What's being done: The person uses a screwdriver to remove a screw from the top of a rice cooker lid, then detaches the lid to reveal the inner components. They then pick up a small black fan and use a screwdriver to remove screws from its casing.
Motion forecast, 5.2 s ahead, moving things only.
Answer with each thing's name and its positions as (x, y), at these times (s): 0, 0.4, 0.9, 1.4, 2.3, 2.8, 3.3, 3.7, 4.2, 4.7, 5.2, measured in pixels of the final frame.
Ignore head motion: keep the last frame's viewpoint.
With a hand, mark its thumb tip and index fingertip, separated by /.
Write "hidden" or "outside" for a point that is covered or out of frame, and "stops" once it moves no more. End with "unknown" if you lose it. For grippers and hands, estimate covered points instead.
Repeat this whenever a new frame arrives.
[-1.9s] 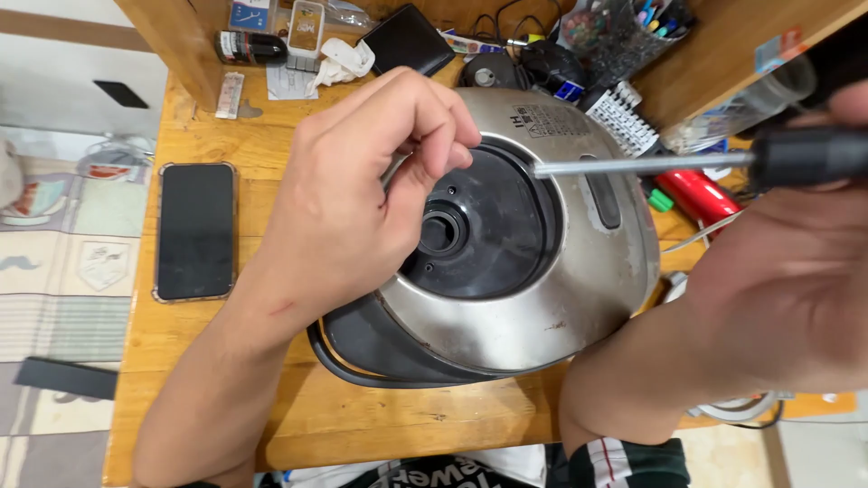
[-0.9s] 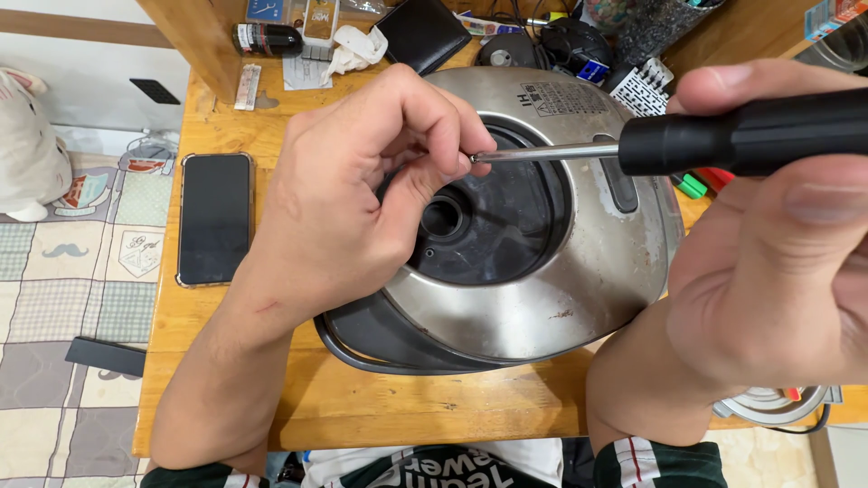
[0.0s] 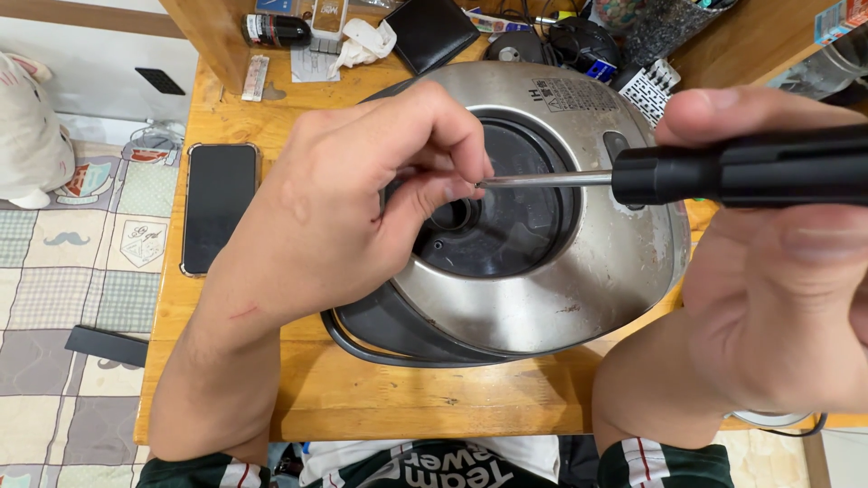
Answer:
black-handled screwdriver: (671, 175) (614, 211) (565, 230) (521, 226) (531, 152) (525, 154) (523, 164) (515, 165) stops
small metal screw: (479, 184) (453, 222) hidden hidden hidden hidden hidden hidden hidden hidden hidden
left hand: (452, 170)/(464, 181) (426, 215)/(446, 202) (432, 215)/(452, 203) (430, 221)/(456, 204) (468, 188)/(518, 80) (506, 223)/(521, 110) (522, 225)/(502, 158) (511, 208)/(500, 159) (477, 204)/(502, 140) (507, 236)/(520, 134) (494, 202)/(518, 151)
right hand: (678, 179)/(708, 104) (612, 209)/(637, 127) (574, 248)/(576, 150) (506, 241)/(581, 167) (511, 193)/(541, 73) (508, 188)/(534, 75) (519, 197)/(547, 87) (521, 193)/(548, 85) (515, 206)/(539, 100) (518, 191)/(545, 88) (526, 200)/(551, 103)

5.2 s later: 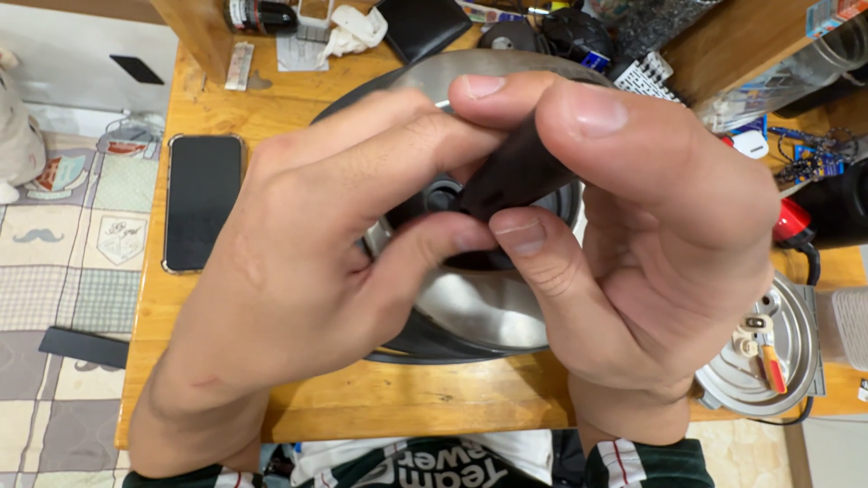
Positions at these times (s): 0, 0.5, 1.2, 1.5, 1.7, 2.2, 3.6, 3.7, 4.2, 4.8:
black-handled screwdriver: (513, 172) (508, 174) (509, 177) (508, 180) (519, 172) (529, 167) (511, 177) (477, 194) (269, 204) (396, 256)
silver and black rice cooker: (477, 220) (477, 220) (477, 220) (477, 220) (477, 220) (477, 220) (477, 220) (477, 220) (477, 220) (533, 232)
left hand: (490, 205)/(515, 152) (481, 215)/(503, 147) (486, 219)/(510, 147) (500, 202)/(501, 167) (484, 208)/(504, 161) (497, 215)/(537, 103) (503, 215)/(500, 174) (497, 219)/(498, 174) (266, 248)/(273, 246) (395, 286)/(363, 274)
right hand: (522, 202)/(550, 103) (521, 207)/(553, 114) (519, 214)/(552, 122) (501, 225)/(526, 134) (505, 217)/(526, 123) (459, 236)/(452, 151) (466, 236)/(428, 160) (471, 214)/(438, 135) (500, 118)/(489, 54) (651, 103)/(631, 121)

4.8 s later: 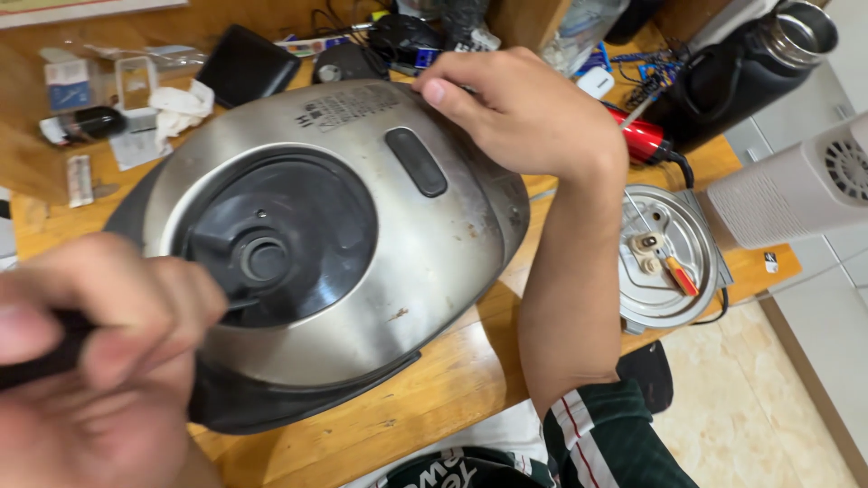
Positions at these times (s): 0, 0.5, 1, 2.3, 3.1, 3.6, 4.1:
black-handled screwdriver: (61, 342) outside hidden outside outside (168, 234) (278, 258)
silver and black rice cooker: (325, 244) (329, 264) (312, 315) (202, 423) stops
round steel and black steam vent cap: (347, 65) (347, 65) (347, 65) (343, 102) (84, 118) (221, 264) (285, 314)
left hand: outside/(64, 364) outside outside outside (132, 411)/outside (296, 358)/(167, 163) (330, 370)/(275, 236)
right hand: (426, 84)/(431, 103) (447, 104)/(467, 130) (467, 164)/(466, 175) (338, 107)/(342, 95) (250, 203)/(282, 141) (309, 292)/(264, 188) (351, 355)/(322, 294)

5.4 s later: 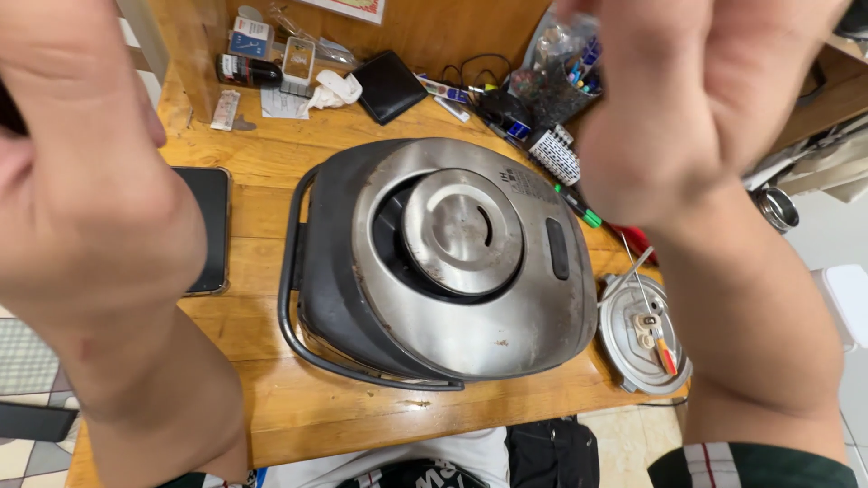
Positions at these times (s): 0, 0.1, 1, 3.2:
left hand: (24, 160)/(42, 30) (55, 147)/outside (134, 137)/(85, 141) (471, 390)/(423, 305)
right hand: (537, 80)/(489, 52) (388, 159)/(371, 148) (389, 177)/(393, 176) (681, 324)/(681, 312)

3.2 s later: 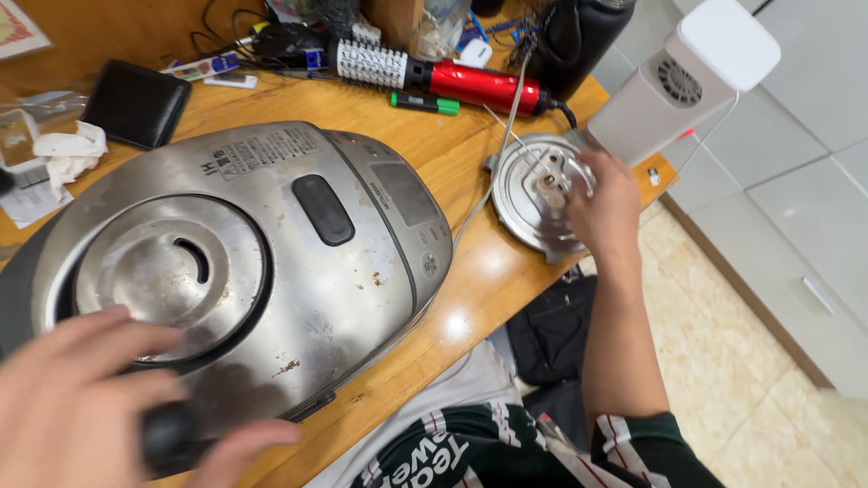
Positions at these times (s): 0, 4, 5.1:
silver and black rice cooker: (231, 278) (213, 324) (18, 458)
left hand: (324, 419)/(207, 382) outside outside

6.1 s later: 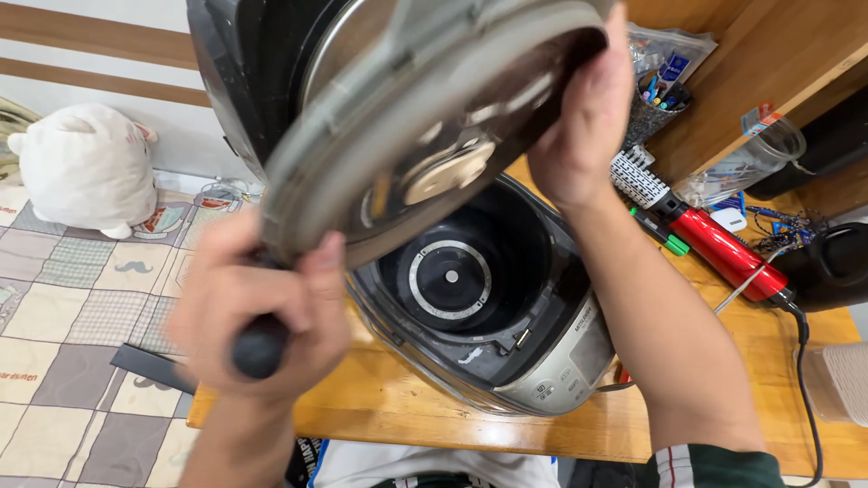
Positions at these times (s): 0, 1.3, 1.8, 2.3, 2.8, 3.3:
black-handled screwdriver: (260, 342) (304, 288) (308, 332) stops
round metal inner lid plate: (437, 136) (725, 131) (504, 123) (410, 126) (397, 123) (391, 111)
left hand: (330, 243)/(304, 319) (310, 289)/(297, 281) (292, 270)/(277, 263) (264, 95)/(203, 51) (301, 109)/(151, 20) (398, 182)/(190, 9)
right hand: (598, 66)/outside (864, 215)/(835, 193) (650, 25)/(655, 92) (489, 48)/(451, 65) (487, 30)/(443, 54) (488, 16)/(453, 36)

